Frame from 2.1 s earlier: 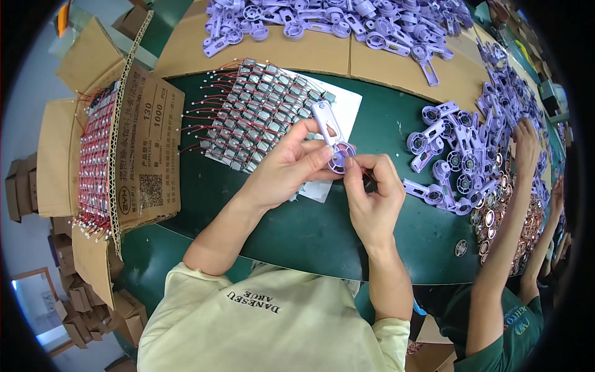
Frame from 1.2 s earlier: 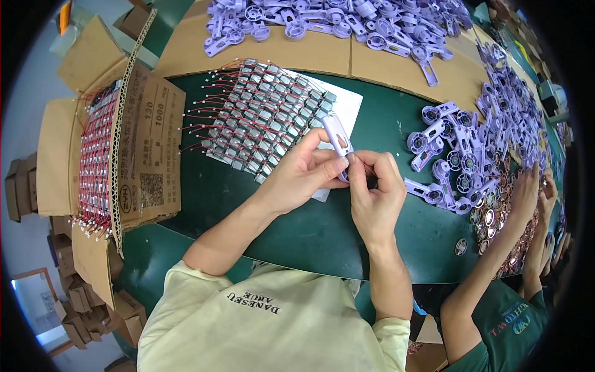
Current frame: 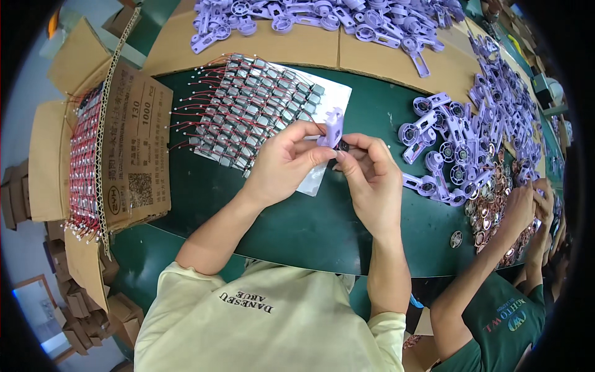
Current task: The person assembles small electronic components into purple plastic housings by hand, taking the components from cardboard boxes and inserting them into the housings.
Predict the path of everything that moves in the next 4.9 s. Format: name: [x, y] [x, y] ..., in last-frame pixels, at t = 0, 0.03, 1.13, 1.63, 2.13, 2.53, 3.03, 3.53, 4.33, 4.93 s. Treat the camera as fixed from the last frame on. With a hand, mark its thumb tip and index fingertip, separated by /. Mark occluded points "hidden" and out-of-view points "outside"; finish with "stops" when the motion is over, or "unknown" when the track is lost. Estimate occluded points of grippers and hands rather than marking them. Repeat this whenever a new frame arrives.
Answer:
purple plastic housing: [332, 130] [334, 130] [329, 126] [305, 119] [334, 124] [341, 134] [339, 128] [341, 137] [423, 146] [459, 154]
small wired motor: [342, 146] [342, 146] [332, 148] [317, 137] [335, 146] [344, 154] [341, 150] [335, 154] hidden hidden
purple plastic housing: hidden hidden hidden hidden hidden hidden hidden hidden [355, 32] [275, 84]
left hand: [329, 154]/[330, 136] [329, 154]/[330, 137] [331, 157]/[334, 133] [324, 150]/[320, 116] [326, 152]/[336, 128] [328, 162]/[337, 136] [329, 164]/[335, 137] [334, 161]/[335, 135] [365, 50]/[362, 30] [274, 98]/[281, 88]
right hand: [341, 155]/[346, 141] [341, 155]/[346, 141] [335, 160]/[343, 144] [336, 159]/[340, 145] [350, 147]/[349, 139] [345, 152]/[352, 139] [341, 149]/[347, 138] [334, 154]/[342, 143] [414, 138]/[432, 126] [325, 162]/[315, 149]

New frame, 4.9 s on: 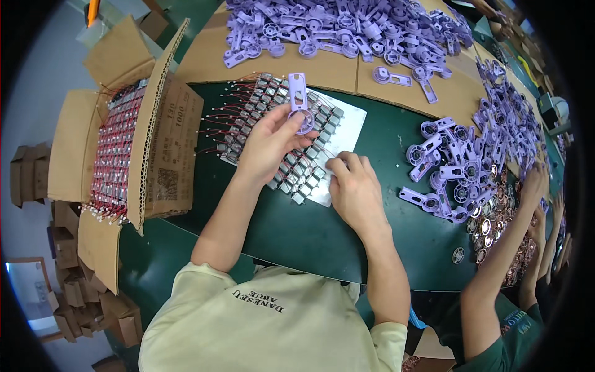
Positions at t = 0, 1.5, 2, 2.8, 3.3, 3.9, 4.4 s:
purple plastic housing: [300, 102] [326, 130] [340, 146] [344, 151] [344, 148] [347, 150] [324, 132]
small wired motor: hidden [355, 170] hidden hidden hidden [372, 188] [358, 176]
left hand: [299, 114]/[305, 106] [328, 144]/[331, 131] [341, 164]/[342, 147] [345, 175]/[344, 154] [346, 171]/[346, 150] [348, 176]/[347, 152] [331, 148]/[326, 132]
right hand: [339, 176]/[331, 164] [349, 172]/[356, 153] [355, 165]/[359, 161] [352, 170]/[358, 168] [352, 168]/[357, 169] [353, 168]/[359, 168] [348, 183]/[352, 171]

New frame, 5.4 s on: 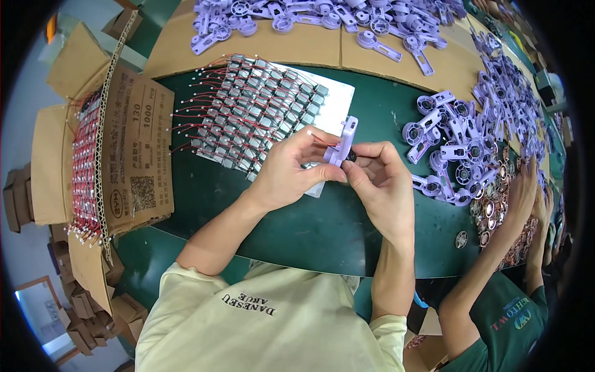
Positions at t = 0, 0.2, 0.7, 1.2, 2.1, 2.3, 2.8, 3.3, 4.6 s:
purple plastic housing: [342, 143] [345, 139] [344, 132] [319, 123] [348, 132] [352, 139] [354, 140] [354, 139] hidden
small wired motor: [351, 156] [350, 155] [348, 151] [326, 145] [349, 155] [351, 160] [353, 162] [352, 161] hidden
left hand: [342, 175]/[337, 143] [339, 171]/[336, 144] [336, 160]/[338, 144] [330, 158]/[332, 129] [337, 169]/[340, 142] [338, 173]/[343, 144] [339, 172]/[342, 146] [339, 172]/[343, 146] [362, 51]/[365, 32]
right hand: [346, 165]/[355, 152] [347, 164]/[355, 152] [347, 161]/[356, 147] [339, 166]/[350, 143] [351, 150]/[352, 138] [351, 152]/[352, 140] [356, 151]/[355, 141] [353, 153]/[354, 141] [372, 145]/[375, 132]

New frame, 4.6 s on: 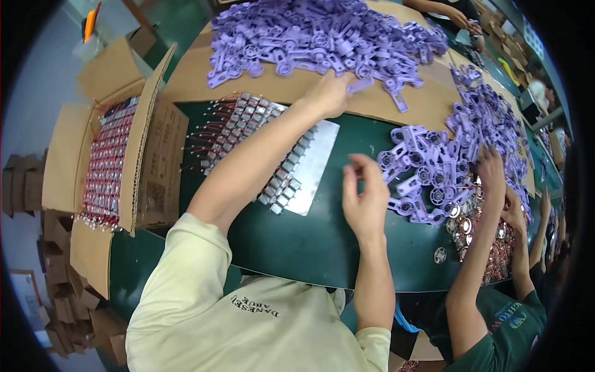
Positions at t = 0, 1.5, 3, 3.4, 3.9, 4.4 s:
purple plastic housing: [357, 86] [314, 155] [313, 161] [312, 162] [311, 155] [322, 161]
small wired motor: hidden [337, 198] [345, 200] [346, 197] [329, 182] [330, 179]
left hand: [347, 94]/[351, 77] [311, 168]/[314, 158] [318, 178]/[315, 161] [313, 173]/[312, 159] [309, 164]/[303, 147] [317, 181]/[315, 158]
right hand: [350, 172]/[353, 162] [323, 185]/[328, 188] [328, 181]/[336, 179] [327, 181]/[335, 174] [325, 189]/[333, 175] [324, 187]/[332, 174]

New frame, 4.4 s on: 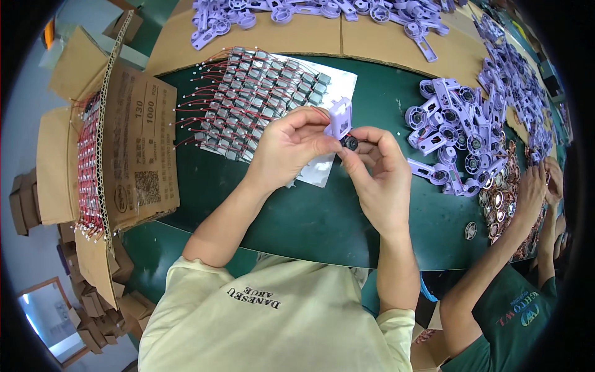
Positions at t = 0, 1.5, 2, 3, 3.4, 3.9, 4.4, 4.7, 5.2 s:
purple plastic housing: [338, 121] [336, 122] [351, 131] [466, 108] hidden hidden hidden hidden hidden
purple plastic housing: [422, 42] [422, 42] [422, 42] [422, 42] [422, 42] [415, 50] [325, 69] [326, 110] [337, 119]
small wired motor: hidden hidden hidden hidden [335, 147] [351, 153] [369, 159] [381, 164] [381, 162]
left hand: [333, 146]/[329, 116] [334, 151]/[337, 130] [342, 164]/[344, 144] [275, 97]/[277, 78] [293, 119]/[301, 109] [402, 49]/[416, 40] [319, 73]/[334, 78] [320, 119]/[328, 109] [334, 133]/[339, 117]
right hand: [344, 153]/[353, 136] [354, 143]/[355, 130] [352, 146]/[354, 136] [427, 129]/[441, 110] [334, 163]/[338, 142] [378, 126]/[374, 119] [368, 143]/[369, 130] [352, 147]/[353, 142] [355, 142]/[357, 135]

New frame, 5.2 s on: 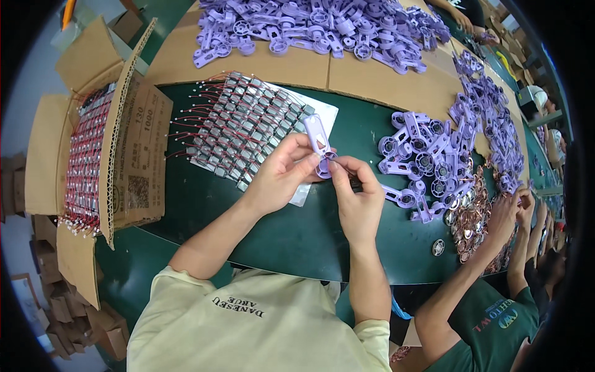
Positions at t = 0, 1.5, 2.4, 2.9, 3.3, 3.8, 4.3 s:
purple plastic housing: [320, 145] [300, 131] [323, 149] [312, 146] [312, 148] [330, 149] [328, 146]
small wired motor: [355, 184] [330, 178] [334, 165] [318, 164] [312, 168] [329, 167] [329, 168]
left hand: [316, 157]/[321, 144] [300, 141]/[299, 135] [320, 169]/[311, 139] [322, 171]/[324, 151] [319, 171]/[325, 153] [316, 178]/[323, 152] [319, 181]/[327, 154]
right hand: [333, 166]/[336, 160] [323, 180]/[330, 171] [329, 175]/[336, 159] [335, 175]/[338, 158] [326, 174]/[332, 162] [320, 170]/[340, 157] [331, 167]/[338, 157]

